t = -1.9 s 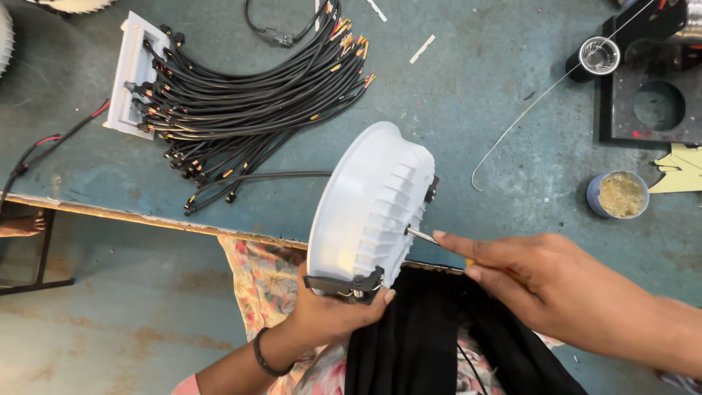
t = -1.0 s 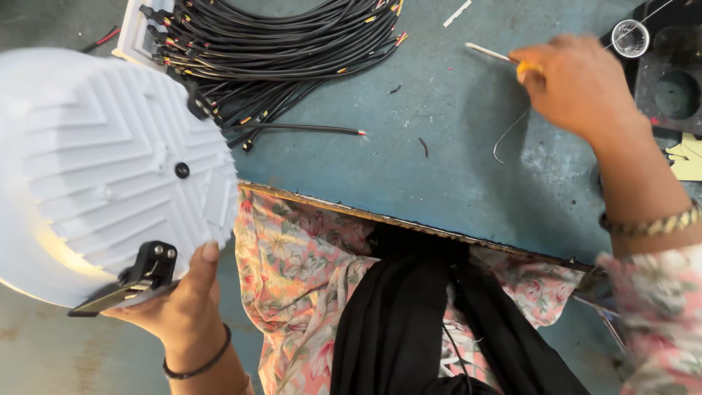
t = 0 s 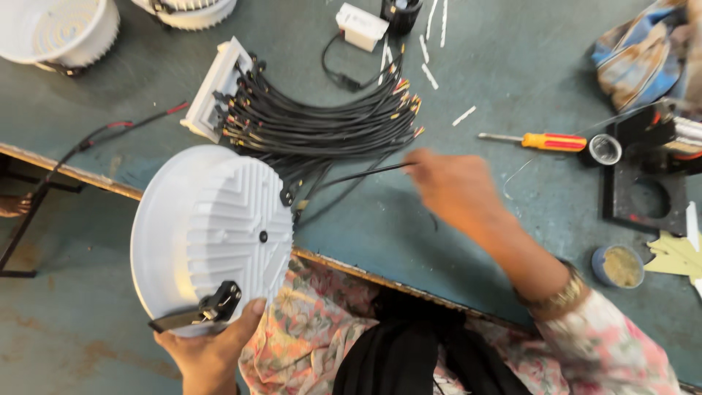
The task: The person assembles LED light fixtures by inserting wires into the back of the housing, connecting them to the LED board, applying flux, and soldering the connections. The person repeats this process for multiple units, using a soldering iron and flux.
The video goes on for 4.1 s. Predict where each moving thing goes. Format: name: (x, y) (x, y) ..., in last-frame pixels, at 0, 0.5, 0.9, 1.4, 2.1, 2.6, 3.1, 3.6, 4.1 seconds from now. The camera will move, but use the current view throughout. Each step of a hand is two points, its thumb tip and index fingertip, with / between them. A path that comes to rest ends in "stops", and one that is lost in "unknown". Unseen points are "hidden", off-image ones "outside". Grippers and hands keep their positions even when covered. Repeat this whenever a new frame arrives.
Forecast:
round white LED light housing: (214, 236) (356, 222) (386, 224) (391, 229) (393, 231) (394, 233) (393, 233) (391, 237) (389, 230)
short black cable with colored wire tips: (356, 176) (505, 260) (525, 261) (509, 268) (486, 280) (462, 268) (458, 271) (463, 280) (474, 273)
left hand: (256, 306)/(199, 272) (364, 292)/(333, 243) (393, 286)/(381, 265) (401, 295)/(387, 264) (405, 302)/(395, 276) (406, 305)/(399, 281) (403, 309)/(396, 285) (404, 314)/(397, 294) (405, 302)/(397, 282)
right hand: (408, 170)/(411, 161) (505, 230)/(515, 193) (499, 245)/(493, 227) (481, 256)/(482, 243) (457, 263)/(464, 255) (451, 265)/(459, 258) (447, 265)/(455, 261) (441, 264)/(452, 262) (457, 273)/(460, 248)

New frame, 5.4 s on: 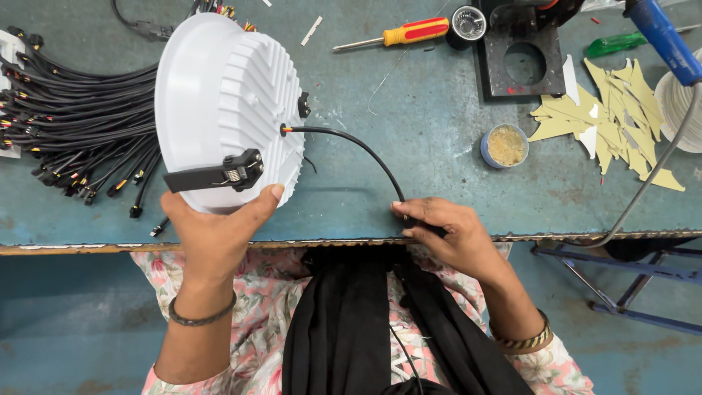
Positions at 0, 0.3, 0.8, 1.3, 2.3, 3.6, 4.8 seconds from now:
round white LED light housing: (230, 113) (235, 123) (286, 156) (298, 165) (385, 193) (369, 167) (351, 174)
short black cable with colored wire tips: (371, 153) (378, 160) (371, 182) (364, 187) (382, 191) (365, 178) (356, 276)
left hand: (274, 188)/(242, 169) (277, 194)/(241, 175) (315, 220)/(304, 203) (326, 232)/(314, 223) (362, 266)/(379, 232) (351, 230)/(358, 192) (337, 175)/(344, 173)
right hand: (409, 233)/(398, 205) (412, 235)/(401, 212) (343, 182)/(342, 155) (338, 178)/(342, 172) (375, 213)/(370, 186) (370, 175)/(370, 162) (385, 187)/(356, 173)

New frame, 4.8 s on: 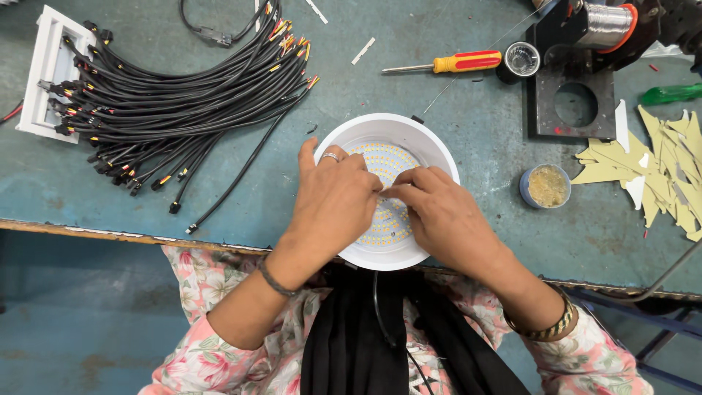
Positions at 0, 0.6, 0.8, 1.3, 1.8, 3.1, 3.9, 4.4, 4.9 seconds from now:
left hand: (370, 192)/(376, 190) (366, 185)/(360, 189) (369, 189)/(361, 187) (372, 198)/(378, 195) (373, 200)/(371, 201) (370, 207)/(371, 205) (366, 195)/(369, 189) (372, 203)/(371, 200) (368, 204)/(369, 198)
right hand: (417, 210)/(389, 193) (410, 214)/(381, 187) (409, 220)/(376, 196) (386, 248)/(376, 211) (410, 258)/(387, 242) (413, 216)/(395, 202) (420, 224)/(391, 209) (419, 225)/(389, 199) (414, 222)/(387, 203)

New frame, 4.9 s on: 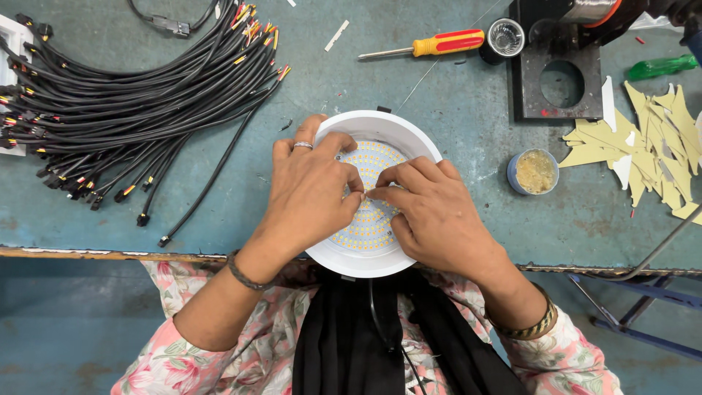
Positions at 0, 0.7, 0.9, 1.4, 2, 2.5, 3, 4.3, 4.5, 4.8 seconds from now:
round white LED light housing: (365, 194) (375, 216) (372, 217) (400, 212) (410, 210) stops
short black cable with colored wire tips: (372, 304) (380, 323) (379, 322) (392, 320) stops
small blue tub of flux: (533, 172) (533, 172) (533, 172) (562, 174) (430, 203) (428, 207) (427, 209) (435, 207) (429, 203) (426, 194)
left hand: (354, 197)/(355, 190) (371, 219)/(370, 209) (368, 218)/(372, 208) (386, 211)/(388, 207) (393, 205)/(390, 207) (393, 208)/(394, 207) (392, 205)/(394, 205) (394, 202)/(395, 204) (395, 203)/(398, 204) (396, 208)/(401, 209)
right hand: (402, 214)/(374, 195) (418, 230)/(391, 218) (488, 202)/(512, 158) (530, 189)/(653, 146) (446, 232)/(456, 134) (449, 235)/(456, 129) (447, 238)/(449, 131) (460, 236)/(436, 131) (447, 232)/(444, 117) (442, 222)/(446, 112)

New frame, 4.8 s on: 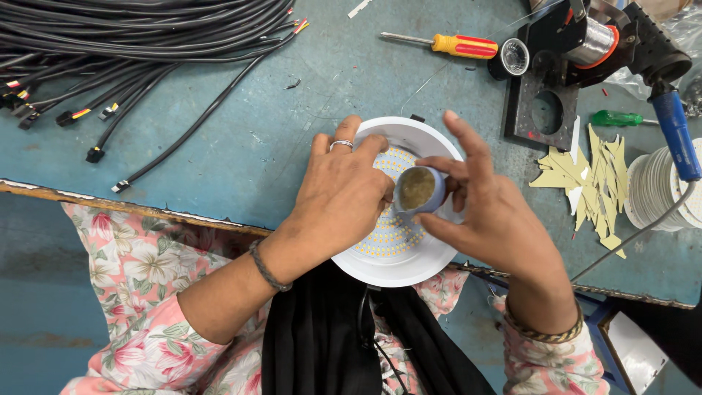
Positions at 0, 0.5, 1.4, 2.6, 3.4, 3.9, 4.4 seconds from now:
round white LED light housing: (389, 202) (387, 203) (376, 203) (372, 207) (372, 210) (371, 209) (367, 207)
small blue tub of flux: (419, 189) (525, 194) (496, 213) (489, 209) (505, 209) stops
left hand: (379, 198)/(382, 200) (372, 192)/(379, 194) (359, 206)/(360, 200) (359, 198)/(356, 198) (366, 204)/(367, 197) (364, 202)/(366, 196) (358, 197)/(356, 196)
right hand: (422, 220)/(454, 113) (504, 226)/(632, 160) (476, 234)/(563, 210) (470, 228)/(550, 206) (408, 251)/(451, 211) (404, 244)/(448, 201) (403, 238)/(445, 196)

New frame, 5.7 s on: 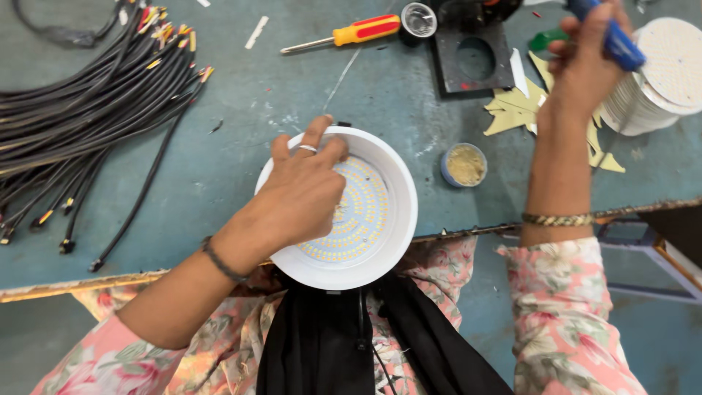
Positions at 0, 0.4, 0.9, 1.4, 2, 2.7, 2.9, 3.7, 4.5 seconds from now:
round white LED light housing: (337, 208) (350, 208) stops
blue-handled soldering iron: (605, 31) (609, 194) (485, 241) (476, 248) (495, 249) (502, 246) (526, 247) (480, 252) (475, 245)
left hand: (315, 205)/(325, 197) (328, 206)/(335, 199) (334, 204)/(341, 198) (334, 207)/(340, 200) (327, 209)/(334, 204) (334, 215)/(328, 205) (321, 213)/(327, 205) (324, 206)/(327, 202) (331, 209)/(332, 206)
right hand: outside (651, 192)/(616, 197) (456, 230)/(462, 219) (441, 232)/(445, 224) (463, 234)/(469, 223) (471, 230)/(479, 223) (490, 226)/(501, 221) (444, 234)/(448, 227) (441, 230)/(443, 223)

